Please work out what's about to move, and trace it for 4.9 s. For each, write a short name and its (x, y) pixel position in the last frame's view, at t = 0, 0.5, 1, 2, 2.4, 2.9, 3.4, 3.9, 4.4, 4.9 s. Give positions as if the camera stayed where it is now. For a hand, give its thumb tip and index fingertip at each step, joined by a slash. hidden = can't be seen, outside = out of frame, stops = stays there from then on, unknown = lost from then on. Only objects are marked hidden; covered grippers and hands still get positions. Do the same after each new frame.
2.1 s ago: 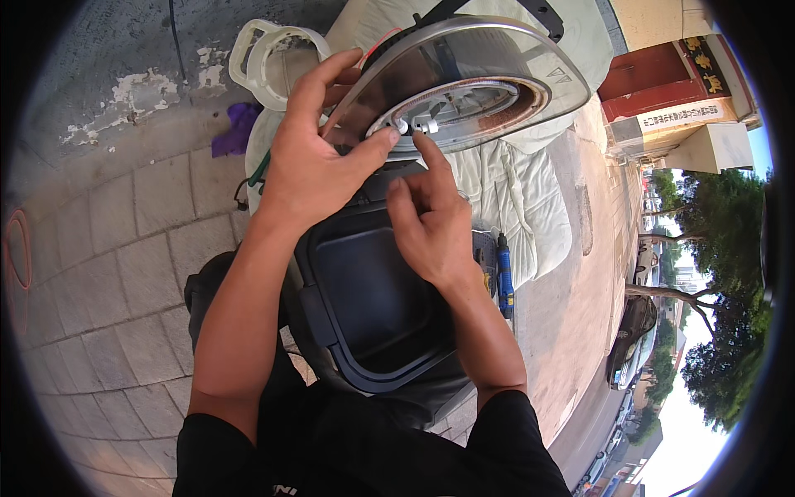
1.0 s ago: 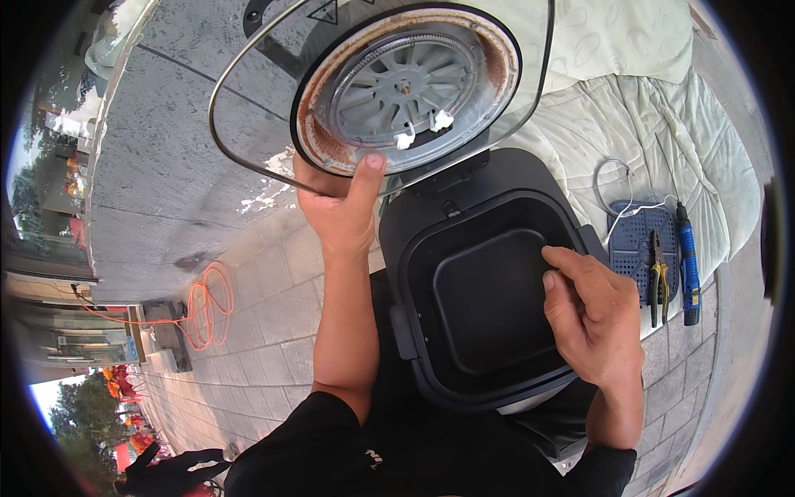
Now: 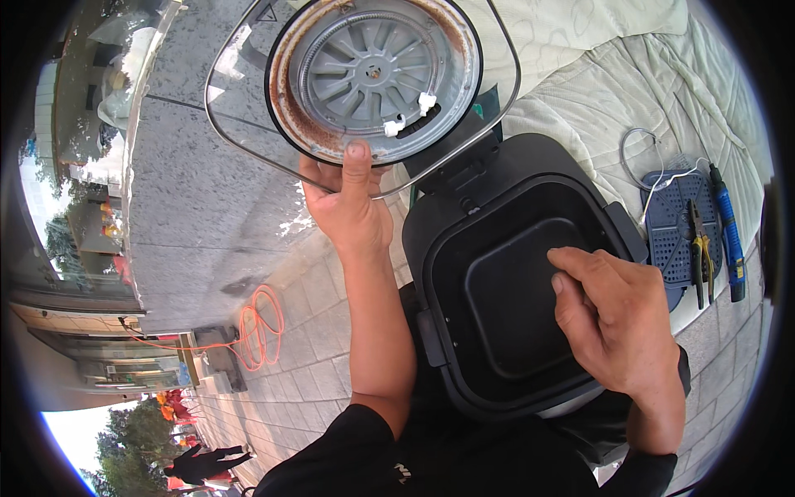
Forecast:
glass air fryer lid with heating element and fan: (374, 72) (382, 66) (406, 72) (366, 78) (369, 77) (361, 82) (370, 80) (377, 76) (364, 81) (402, 62)
left hand: (356, 143)/(322, 129) (365, 136)/(330, 120) (388, 148)/(348, 125) (387, 128)/(339, 106) (393, 127)/(341, 103) (396, 141)/(336, 107) (397, 154)/(333, 111) (403, 157)/(343, 113) (406, 162)/(342, 117) (407, 163)/(342, 118)
right hand: (565, 286)/(566, 258) (564, 274)/(559, 247) (475, 141)/(465, 91) outside (498, 25)/(509, 6) (497, 43)/(506, 25) (468, 83)/(459, 49) (464, 79)/(472, 56) (474, 71)/(466, 49) (465, 62)/(447, 45)

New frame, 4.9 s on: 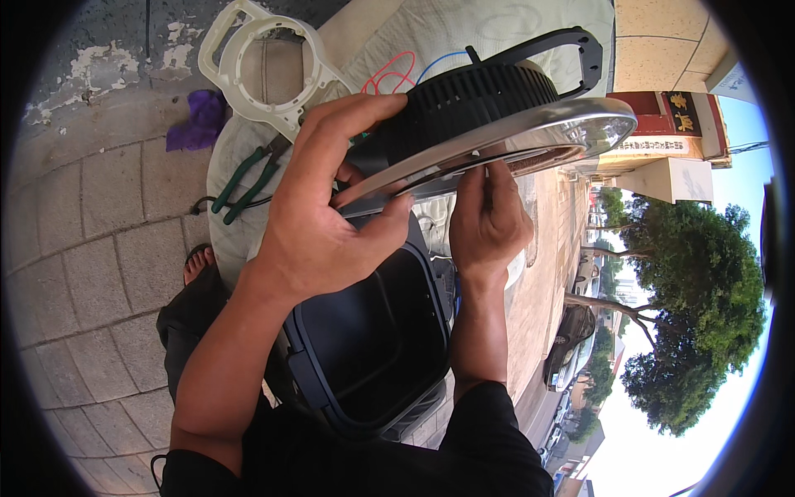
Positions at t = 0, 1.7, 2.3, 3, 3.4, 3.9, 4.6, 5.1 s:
glass air fryer lid with heating element and fan: (482, 139) (425, 106) (429, 105) (435, 100) (433, 98) (432, 97) stops
left hand: (388, 196)/(388, 95) (458, 222)/(451, 178) (461, 152)/(441, 107) (461, 143)/(436, 108) (456, 142)/(434, 107) (456, 140)/(436, 109) stops
right hand: (473, 161)/(487, 150) (502, 163)/(511, 156) (491, 154)/(490, 134) (481, 145)/(487, 128) (479, 143)/(486, 129) stops

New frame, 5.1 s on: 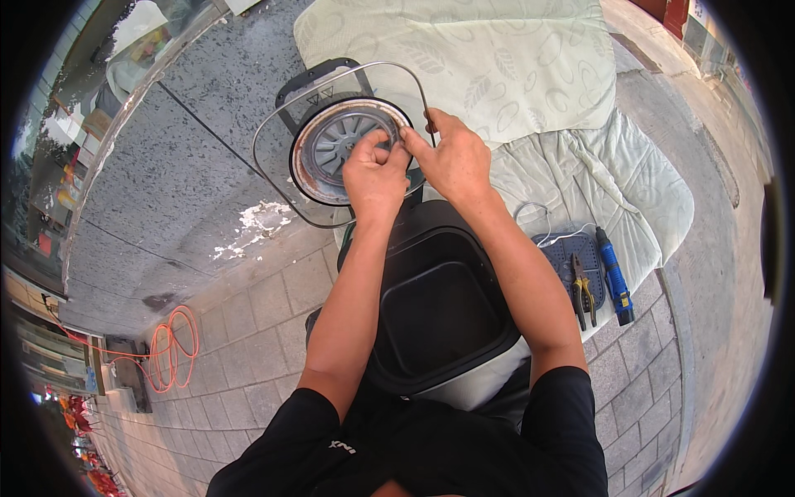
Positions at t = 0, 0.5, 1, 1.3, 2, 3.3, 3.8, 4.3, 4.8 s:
glass air fryer lid with heating element and fan: (349, 144) (350, 144) (351, 144) (351, 144) (364, 143) (341, 151) (334, 156) (346, 151) (348, 150)
left hand: (402, 143)/(392, 137) (403, 143)/(392, 137) (404, 142)/(391, 136) (405, 142)/(392, 137) (243, 174)/(232, 166) (280, 180)/(297, 157) (286, 179)/(300, 155) (335, 179)/(300, 149) (341, 177)/(302, 146)
right hand: (408, 134)/(432, 115) (408, 134)/(432, 117) (409, 134)/(433, 117) (410, 134)/(436, 117) (415, 167)/(412, 137) (396, 204)/(385, 193) (405, 212)/(395, 203) (404, 196)/(393, 184) (399, 173)/(392, 143)

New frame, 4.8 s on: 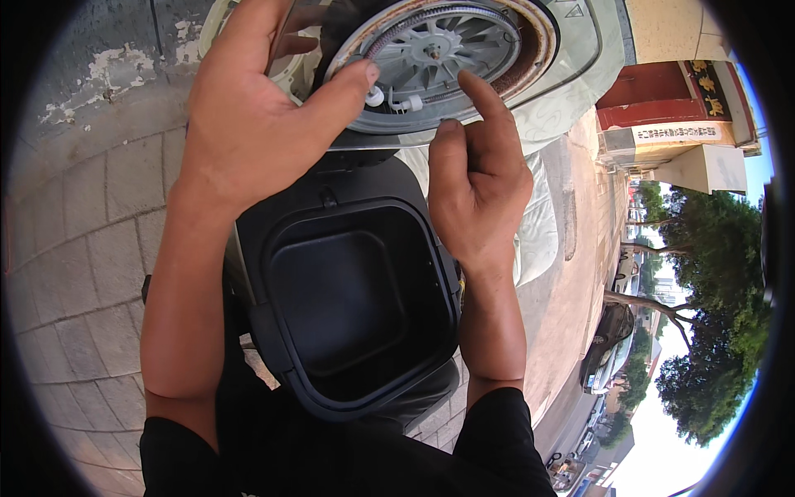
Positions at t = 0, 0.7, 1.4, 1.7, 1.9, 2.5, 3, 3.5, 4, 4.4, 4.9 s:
glass air fryer lid with heating element and fan: (435, 52) (435, 53) (428, 52) (438, 51) (431, 52) (386, 40) (361, 33) (354, 29) (384, 41) (429, 53) (430, 47)
left hand: (372, 75)/outside (358, 77)/outside (377, 66)/outside (347, 79)/outside (337, 82)/outside (316, 72)/outside (290, 75)/outside (292, 66)/outside (308, 75)/outside (342, 85)/outside (356, 97)/outside
right hand: (449, 130)/(464, 86) (449, 133)/(448, 100) (441, 218)/(430, 194) (455, 242)/(449, 214) (473, 253)/(469, 231) (499, 288)/(496, 273) (469, 294)/(466, 280) (461, 296)/(456, 282) (464, 290)/(459, 277) (485, 284)/(479, 272) (478, 209)/(485, 168)

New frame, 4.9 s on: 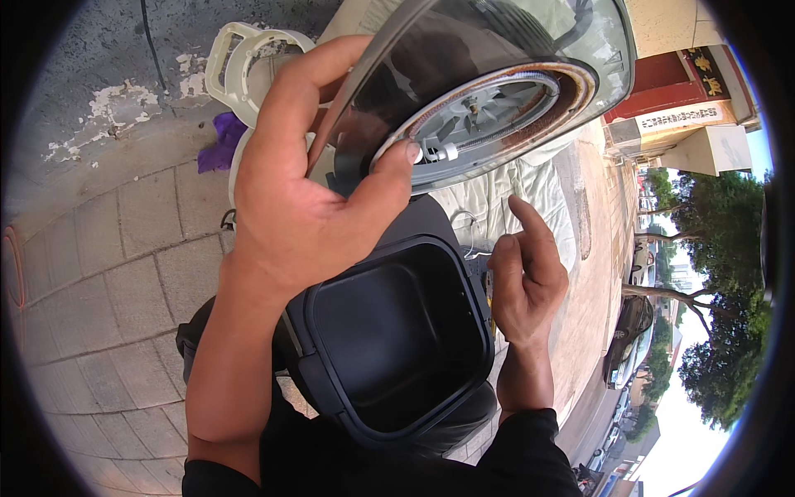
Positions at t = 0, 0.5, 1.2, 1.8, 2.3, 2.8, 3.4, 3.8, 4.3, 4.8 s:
left hand: (397, 156)/(367, 43) (406, 149)/(383, 36) (411, 147)/(388, 40) (420, 147)/(404, 34) (428, 142)/(393, 33) (413, 133)/(374, 32) (396, 150)/(367, 43) (400, 163)/(375, 45) (395, 173)/(371, 47) (394, 173)/(383, 54)
right hand: (508, 243)/(514, 203) (500, 174)/(532, 107) (455, 207)/(446, 172) (485, 173)/(506, 113) (474, 169)/(490, 117) (496, 176)/(495, 146) (491, 170)/(493, 139) (491, 166)/(507, 124) (484, 172)/(494, 129) (479, 176)/(487, 135)

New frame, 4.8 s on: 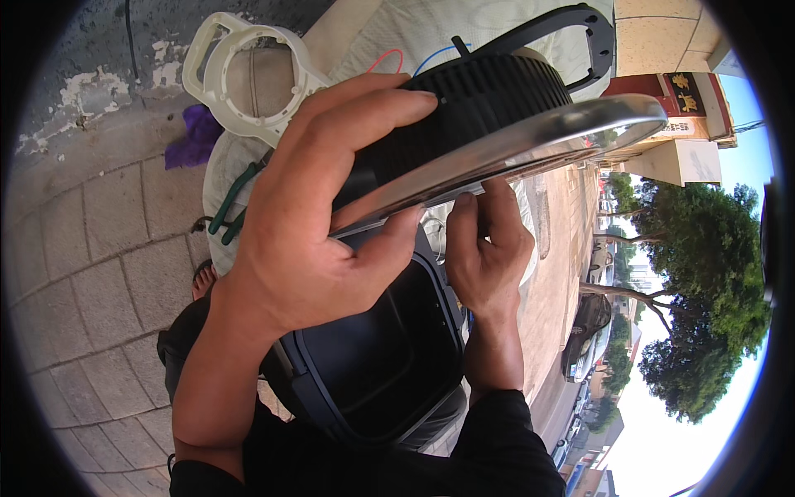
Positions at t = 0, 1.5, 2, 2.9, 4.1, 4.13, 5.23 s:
glass air fryer lid with heating element and fan: (487, 147) (482, 145) (478, 146) (487, 147) (423, 106) (425, 102) (430, 103)
left hand: (395, 206)/(407, 91) (380, 209)/(379, 90) (382, 217)/(364, 83) (379, 213)/(382, 95) (489, 184)/(466, 128) (487, 179)/(463, 124) (481, 147)/(450, 97)
right hand: (465, 201)/(476, 161) (436, 211)/(442, 169) (485, 209)/(489, 174) (503, 175)/(525, 185) (512, 152)/(514, 125) (510, 151)/(508, 124) (487, 144)/(484, 115)

